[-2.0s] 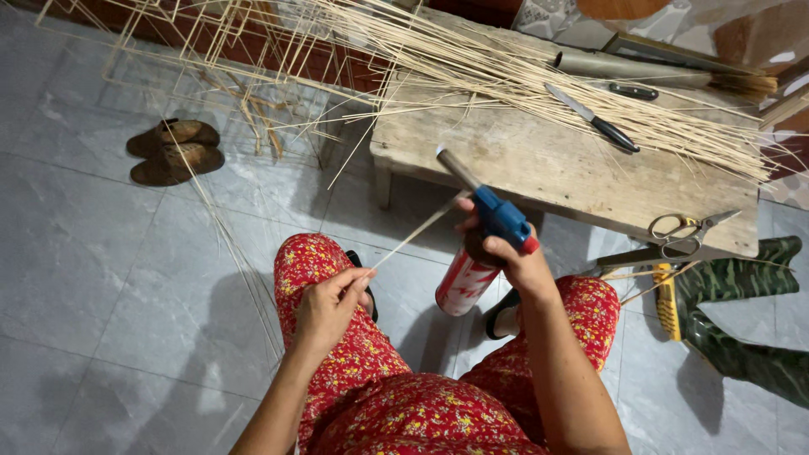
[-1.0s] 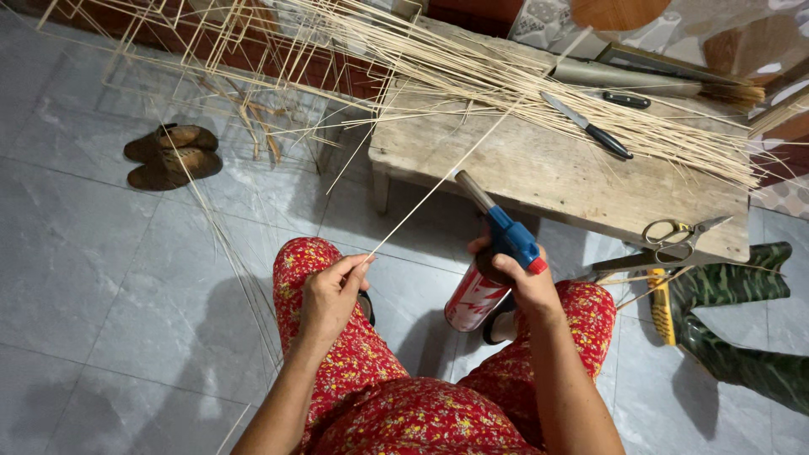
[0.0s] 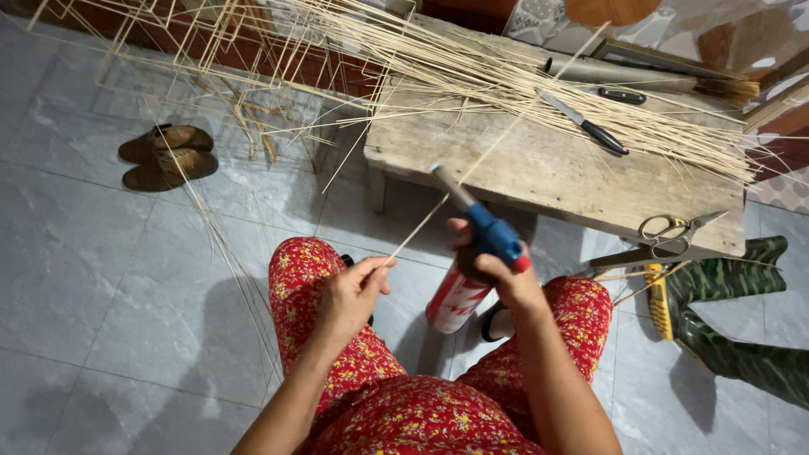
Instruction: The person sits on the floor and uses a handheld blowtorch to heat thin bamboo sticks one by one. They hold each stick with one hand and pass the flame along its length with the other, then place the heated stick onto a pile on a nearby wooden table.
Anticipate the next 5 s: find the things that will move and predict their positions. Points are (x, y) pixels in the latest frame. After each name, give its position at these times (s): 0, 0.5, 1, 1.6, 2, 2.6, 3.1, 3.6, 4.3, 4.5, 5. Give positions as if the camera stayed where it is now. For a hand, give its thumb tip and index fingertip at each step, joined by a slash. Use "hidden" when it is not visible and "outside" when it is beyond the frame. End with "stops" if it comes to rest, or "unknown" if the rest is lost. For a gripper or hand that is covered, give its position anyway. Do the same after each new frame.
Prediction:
blowtorch with blue head and red canister: (477, 257) (474, 235) (474, 276) (490, 261) (472, 284) (460, 258) (479, 237) (463, 298) (467, 289) (467, 278) (465, 254)
thin bamboo stick: (423, 225) (428, 244) (385, 234) (394, 234) (397, 231) (421, 248) (424, 229) (424, 203) (426, 198) (428, 219) (428, 256)
left hand: (383, 271)/(391, 258) (384, 292)/(391, 280) (364, 264)/(370, 254) (367, 268)/(372, 256) (369, 267)/(375, 257) (404, 268)/(411, 258) (366, 277)/(372, 270) (368, 256)/(371, 248) (364, 262)/(372, 247) (378, 272)/(385, 260) (370, 299)/(381, 289)
right hand: (479, 260)/(467, 225) (471, 229)/(463, 204) (474, 284)/(458, 250) (489, 257)/(484, 235) (466, 287)/(456, 266) (463, 264)/(453, 232) (477, 233)/(464, 202) (463, 308)/(450, 287) (469, 296)/(454, 271) (467, 284)/(454, 251) (454, 262)/(450, 236)

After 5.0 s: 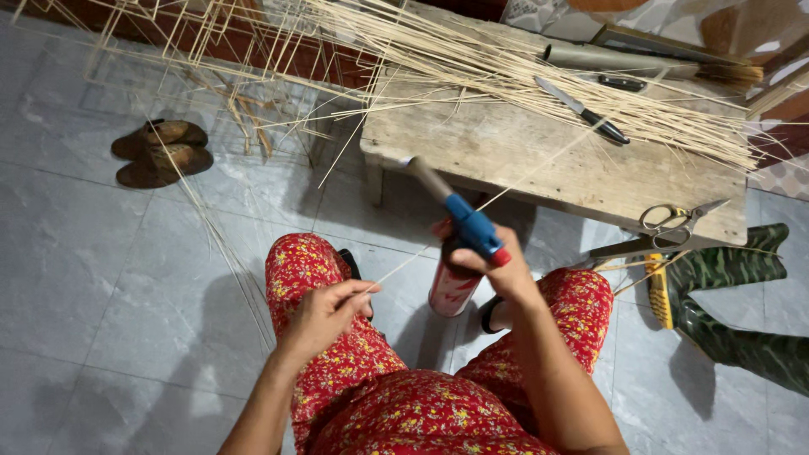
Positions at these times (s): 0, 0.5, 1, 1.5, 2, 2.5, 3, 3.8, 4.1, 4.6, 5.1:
blowtorch with blue head and red canister: (461, 248) (458, 288) (465, 282) (463, 285) (486, 246) (464, 229) (473, 207) (520, 232) (493, 266) (455, 286) (468, 267)
thin bamboo stick: (423, 250) (421, 193) (422, 192) (422, 193) (426, 197) (420, 222) (415, 209) (448, 190) (438, 176) stops
left hand: (365, 295)/(376, 284) (350, 265)/(357, 256) (352, 267)/(360, 256) (354, 267)/(361, 257) (359, 270)/(367, 260) (364, 293)/(374, 272) (333, 301)/(342, 278) (353, 274)/(364, 264) (365, 241)/(370, 233) stops
right hand: (449, 257)/(445, 229) (457, 302)/(441, 263) (460, 291)/(450, 269) (460, 293)/(450, 268) (490, 243)/(483, 214) (459, 232)/(453, 200) (469, 207)/(463, 168) (516, 240)/(514, 183) (484, 268)/(481, 243) (445, 290)/(441, 272) (459, 267)/(457, 249)

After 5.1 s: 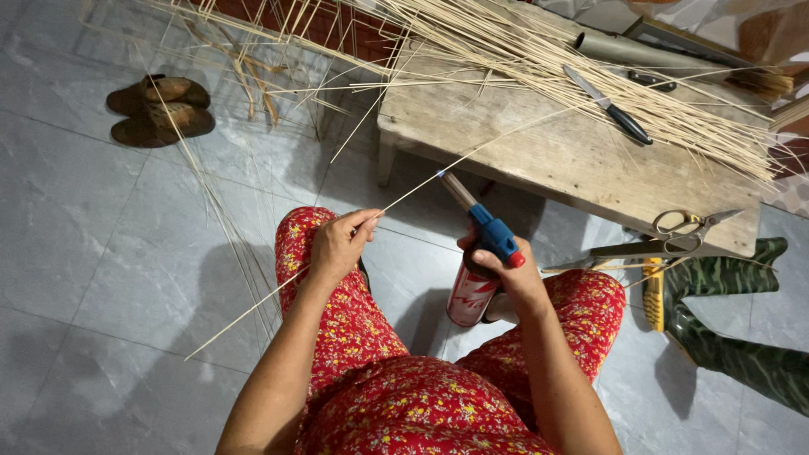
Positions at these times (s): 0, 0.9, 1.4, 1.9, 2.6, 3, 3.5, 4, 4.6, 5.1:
blowtorch with blue head and red canister: (482, 255) (517, 226) (473, 266) (471, 265) (448, 278) (456, 271) (457, 268) (461, 264) (440, 242) (472, 201)
thin bamboo stick: (455, 163) (460, 159) (455, 154) (452, 174) (459, 151) (458, 150) (462, 153) (466, 147) (476, 182) (444, 192)
left hand: (376, 220)/(378, 211) (372, 222)/(374, 212) (367, 223)/(374, 208) (352, 237)/(356, 224) (356, 230)/(360, 215) (357, 231)/(358, 218) (357, 231)/(358, 220) (360, 233)/(363, 222) (395, 246)/(401, 234) (332, 268)/(340, 256)
right hand: (473, 254)/(471, 236) (514, 218)/(514, 201) (465, 263)/(461, 241) (465, 264)/(460, 245) (438, 280)/(434, 262) (446, 268)/(441, 254) (447, 265)/(443, 250) (452, 264)/(447, 247) (434, 244)/(427, 221) (472, 196)/(467, 170)

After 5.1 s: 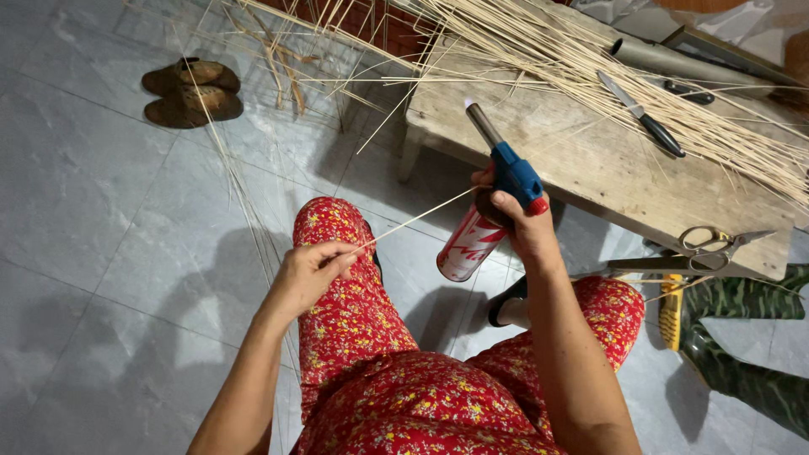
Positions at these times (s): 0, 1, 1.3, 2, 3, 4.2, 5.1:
blowtorch with blue head and red canister: (496, 202) (443, 289) (443, 285) (464, 266) (490, 240) (490, 220) (468, 212)
thin bamboo stick: (468, 191) (481, 121) (479, 122) (497, 119) (525, 123) (529, 110) (492, 115)
left hand: (351, 259)/(359, 248) (340, 232)/(345, 223) (343, 232)/(348, 222) (343, 235)/(348, 224) (334, 243)/(339, 233) (417, 232)/(428, 236) (411, 207)/(421, 211)
right hand: (496, 197)/(493, 171) (435, 304)/(424, 273) (434, 299)/(424, 269) (456, 270)/(448, 250) (486, 238)/(482, 216) (485, 221)/(487, 189) (521, 232)/(501, 229)

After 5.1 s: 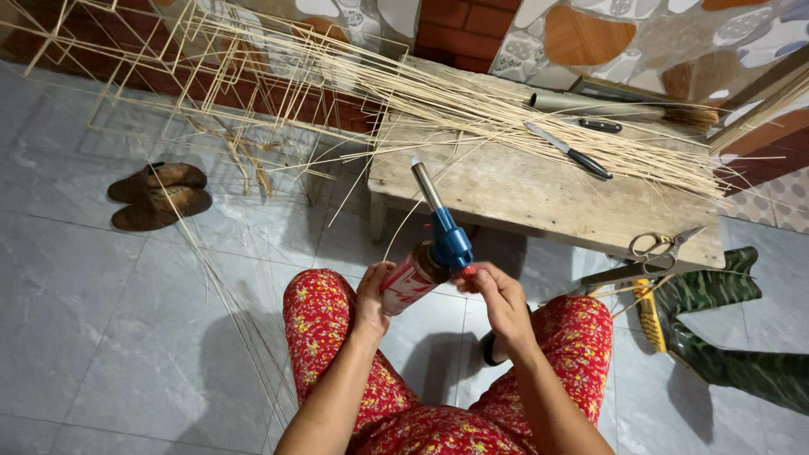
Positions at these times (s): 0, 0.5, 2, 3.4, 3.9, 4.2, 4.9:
blowtorch with blue head and red canister: (432, 259) (434, 262) (438, 264) (406, 248) (406, 239) (406, 233) (406, 220)
thin bamboo stick: (436, 173) (440, 174) (438, 179) (442, 189) (460, 205) (462, 201) (430, 219)
left hand: (382, 265)/(392, 266) (380, 267)/(388, 267) (379, 269)/(388, 270) (374, 284)/(387, 289) (366, 316)/(376, 318) (371, 313)/(380, 315) (375, 292)/(386, 295)
right hand: (479, 268)/(463, 269) (474, 271)/(461, 288) (469, 270)/(465, 275) (413, 239)/(420, 234) (403, 226)/(408, 223) (402, 229)/(406, 229) (430, 228)/(411, 235)

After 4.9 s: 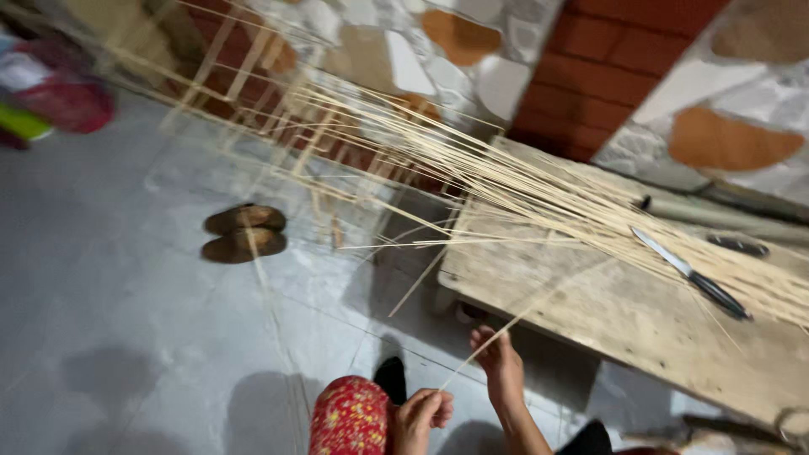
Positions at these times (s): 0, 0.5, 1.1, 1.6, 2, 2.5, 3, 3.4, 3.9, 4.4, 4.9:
thin bamboo stick: (512, 322) (549, 342) (445, 360) (514, 370) (458, 423) (556, 395) (493, 407) (302, 404) (228, 417) (308, 401) (335, 393)
left hand: (433, 397)/(445, 402) (420, 434)/(430, 436) outside outside (474, 445)/(477, 386) (530, 452)/(547, 428) (408, 440)/(419, 423) (274, 441)/(288, 427) (237, 433)/(242, 426) (312, 425)/(311, 421) (360, 417)/(325, 428)
right hand: (510, 334)/(486, 332) (573, 317)/(548, 307) (648, 289)/(618, 277) (606, 350)/(580, 336) (448, 453)/outside (607, 431)/(599, 392) (780, 420)/(762, 405) (754, 381)/(737, 367) (503, 370)/(493, 361) (490, 390)/(484, 387) (489, 393)/(483, 391)

